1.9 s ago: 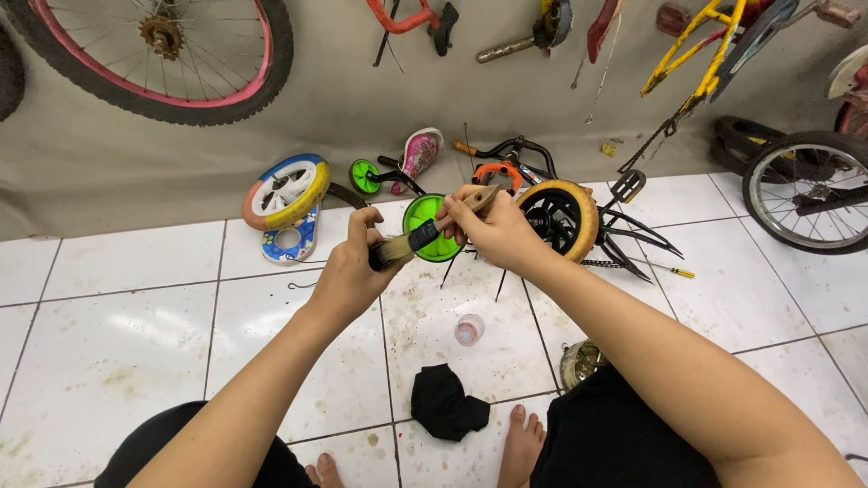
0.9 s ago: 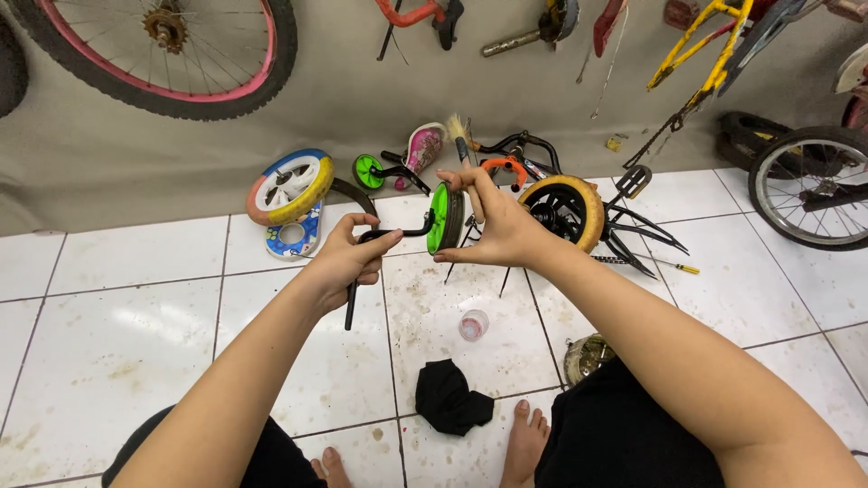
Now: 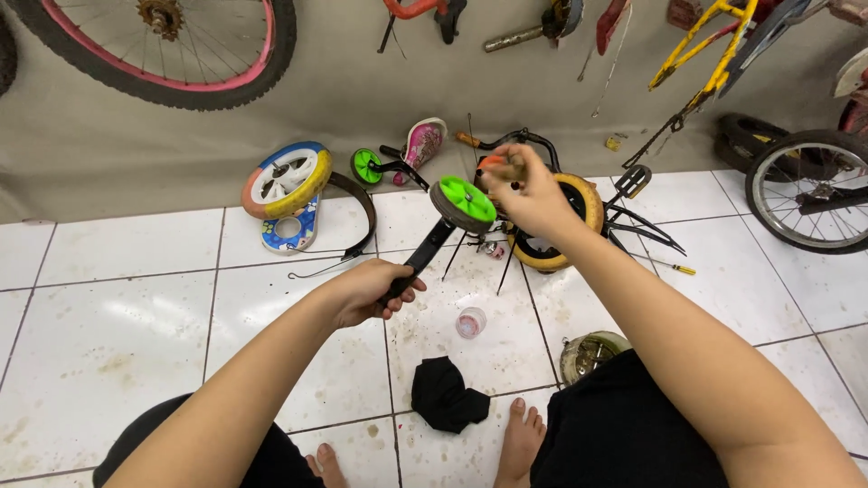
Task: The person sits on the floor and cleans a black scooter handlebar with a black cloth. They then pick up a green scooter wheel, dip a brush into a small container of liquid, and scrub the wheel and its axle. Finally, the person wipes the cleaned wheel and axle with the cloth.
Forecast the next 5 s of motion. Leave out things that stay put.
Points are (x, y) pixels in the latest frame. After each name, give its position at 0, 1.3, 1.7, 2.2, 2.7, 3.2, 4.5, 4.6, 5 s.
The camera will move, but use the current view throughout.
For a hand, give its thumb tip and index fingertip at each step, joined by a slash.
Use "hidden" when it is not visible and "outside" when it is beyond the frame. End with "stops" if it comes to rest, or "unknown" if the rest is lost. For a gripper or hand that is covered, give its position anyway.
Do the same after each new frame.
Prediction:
green training wheel with black bracket: (453, 214) (421, 193) (421, 193) (423, 191) (419, 182) (429, 173) (410, 172) stops
wooden-handled paintbrush: (505, 176) (433, 234) (435, 225) (429, 235) (455, 207) (429, 233) (429, 208) (419, 239) (425, 229)
left hand: (410, 269)/(419, 288) (402, 272)/(407, 268) (402, 271)/(405, 267) (404, 268)/(407, 264) (380, 214)/(403, 261) (343, 204)/(400, 258) (360, 199)/(402, 253) (362, 198)/(402, 253) (370, 204)/(401, 255)
right hand: (481, 182)/(495, 156) (432, 237)/(428, 234) (432, 232)/(428, 225) (422, 237)/(421, 234) (451, 209)/(447, 206) (439, 215)/(439, 231) (433, 220)/(427, 213) (425, 242)/(416, 235) (432, 234)/(430, 229)

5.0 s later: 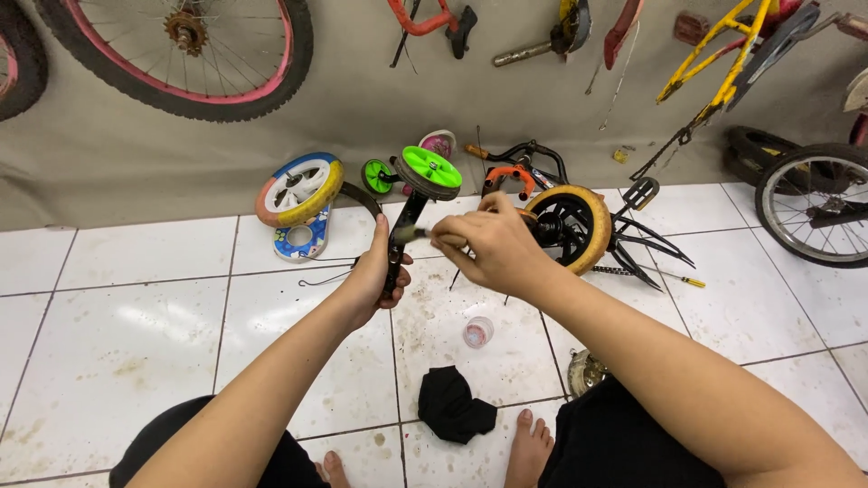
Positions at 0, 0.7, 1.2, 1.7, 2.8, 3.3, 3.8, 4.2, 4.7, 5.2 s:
green training wheel with black bracket: (423, 184) (435, 187) (441, 206) (446, 213) (431, 277) (436, 270) (440, 236) (443, 239) (446, 268) (454, 268)
wooden-handled paintbrush: (434, 236) (439, 233) (453, 213) (477, 200) (450, 232) (463, 226) (486, 211) (495, 197) (444, 225) (450, 218)
left hand: (380, 212)/(410, 262) (388, 213)/(411, 265) (393, 229)/(390, 240) (401, 237)/(396, 236) (397, 283)/(398, 221) (401, 277)/(401, 212) (392, 251)/(392, 211) (399, 254)/(398, 212) (407, 268)/(410, 214) (400, 246)/(370, 186)
right hand: (441, 241)/(439, 237) (443, 239)/(439, 234) (454, 210)/(456, 214) (482, 184)/(482, 190) (456, 212)/(457, 224) (475, 204)/(469, 214) (500, 190)/(496, 199) (512, 173)/(505, 181) (434, 269)/(447, 231) (444, 255)/(453, 229)

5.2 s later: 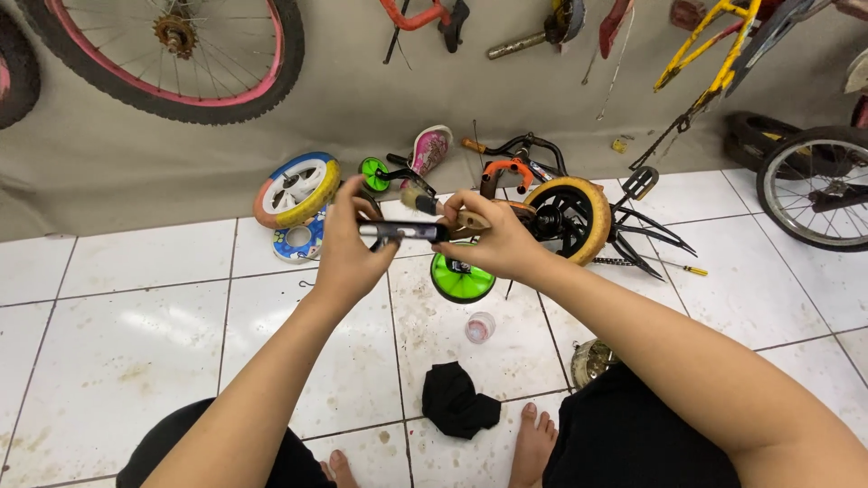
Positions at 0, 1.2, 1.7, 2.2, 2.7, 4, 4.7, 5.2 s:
green training wheel with black bracket: (450, 260) (372, 288) (361, 281) (359, 279) (357, 275) (289, 267) (293, 273) (306, 279)
wooden-handled paintbrush: (445, 210) (471, 182) (480, 193) (456, 210) (454, 215) (482, 267) (470, 358) (473, 360)
left hand: (395, 240)/(364, 180) (422, 261)/(412, 263) (414, 256)/(410, 257) (412, 257)/(408, 260) (409, 255)/(405, 254) (362, 269)/(367, 255) (377, 275)/(369, 271) (388, 285)/(383, 276)
right hand: (440, 247)/(448, 221) (500, 154)/(471, 173) (497, 161)/(480, 187) (475, 174)/(460, 201) (468, 185)/(460, 210) (485, 270)/(479, 267) (500, 385)/(488, 375) (441, 379)/(428, 365)

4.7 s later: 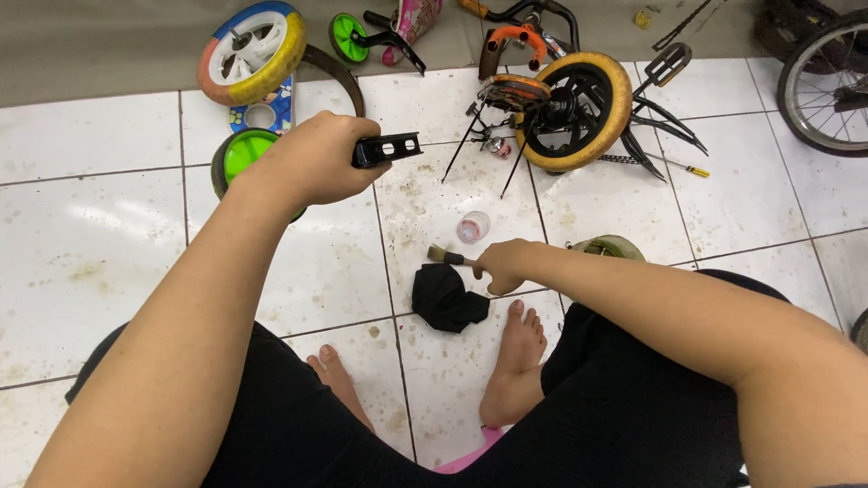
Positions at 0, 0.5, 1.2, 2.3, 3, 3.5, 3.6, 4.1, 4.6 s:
green training wheel with black bracket: (271, 163) (288, 172) (307, 183) (367, 200) (372, 196) (387, 193) (382, 199) (372, 205) (369, 204)
black cloth: (446, 300) (438, 307) (440, 200) (459, 113) (459, 107) (503, 129) (469, 113) (467, 114) (482, 126)
left hand: (374, 168)/(364, 162) (386, 180)/(379, 170) (396, 177)/(383, 154) (426, 170)/(420, 149) (422, 126)/(423, 151) (447, 125)/(417, 131) (411, 101)/(421, 134) (424, 119)/(428, 153) (429, 130)/(428, 158)
right hand: (496, 287)/(483, 278) (434, 282)/(420, 268) (459, 143)/(451, 159) (439, 116)/(431, 105) (443, 114)/(427, 83) (505, 65)/(475, 36) (482, 85)/(450, 59) (460, 108)/(462, 95) (467, 102)/(473, 94)

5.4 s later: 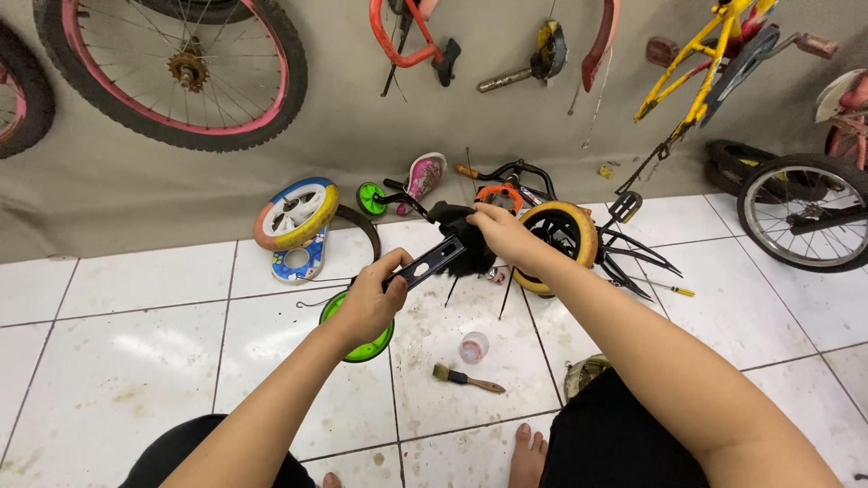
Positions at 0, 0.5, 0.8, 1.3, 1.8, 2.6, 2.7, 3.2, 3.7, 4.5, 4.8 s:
green training wheel with black bracket: (369, 312) (385, 315) (404, 268) (406, 298) (421, 326) (403, 319) (404, 319) (410, 323) (418, 305) (420, 307) (424, 313)
black cloth: (464, 239) (440, 287) (458, 251) (449, 235) (423, 269) (389, 253) (391, 260) (416, 235) (406, 260) (408, 261) (410, 272)
left hand: (413, 273)/(413, 280) (355, 247)/(399, 258) (427, 291)/(409, 269) (432, 309)/(424, 301) (446, 330)/(439, 322) (423, 321)/(417, 313) (428, 325)/(417, 320) (445, 319)/(421, 321) (438, 325)/(417, 315) (445, 321)/(415, 309) (449, 332)/(417, 309)
right hand: (471, 218)/(471, 209) (443, 231)/(427, 235) (470, 197)/(463, 204) (463, 205)/(463, 201) (423, 247)/(424, 240) (397, 275)/(404, 277) (405, 283)/(412, 275) (422, 254)/(431, 255) (396, 277)/(413, 282) (406, 268)/(413, 269) (404, 269)/(413, 270)

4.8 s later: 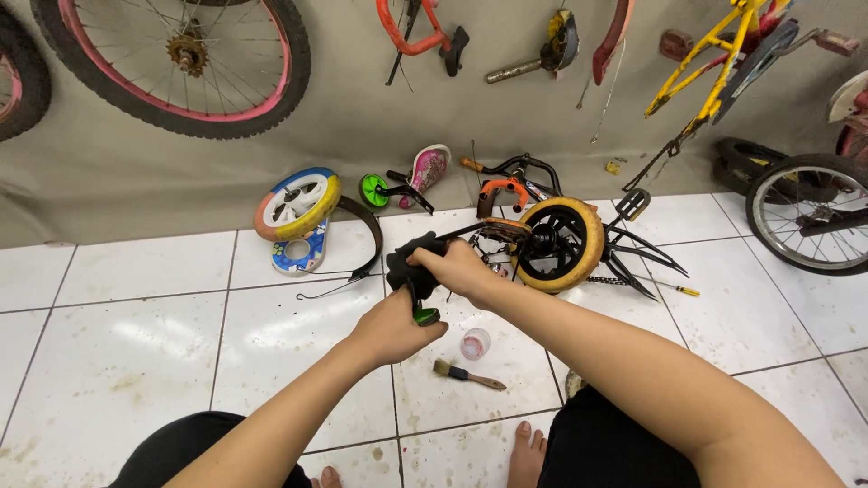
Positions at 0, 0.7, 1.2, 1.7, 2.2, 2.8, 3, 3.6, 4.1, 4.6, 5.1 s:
green training wheel with black bracket: (425, 309) (428, 289) (418, 276) (431, 256) (409, 252) (408, 264) (409, 275) (417, 265) (405, 251) (414, 265) (410, 290)
black cloth: (411, 267) (448, 241) (426, 234) (430, 224) (432, 216) (433, 228) (427, 235) (450, 228) (458, 214) (453, 238) (441, 244)
left hand: (450, 329)/(418, 305) (424, 320)/(427, 268) (401, 289)/(417, 276) (438, 297)/(401, 244) (400, 232)/(436, 242) (392, 229)/(432, 254) (394, 229)/(433, 266) (397, 246)/(440, 273) (387, 233)/(428, 257) (413, 264)/(390, 227) (417, 281)/(417, 249)
right hand: (405, 264)/(414, 265) (441, 228)/(452, 228) (412, 268)/(419, 244) (429, 238)/(430, 216) (435, 247)/(438, 217) (429, 252)/(424, 243) (429, 263)/(423, 257) (435, 247)/(438, 223) (453, 220)/(456, 199) (435, 226)/(445, 226) (430, 218)/(434, 239)

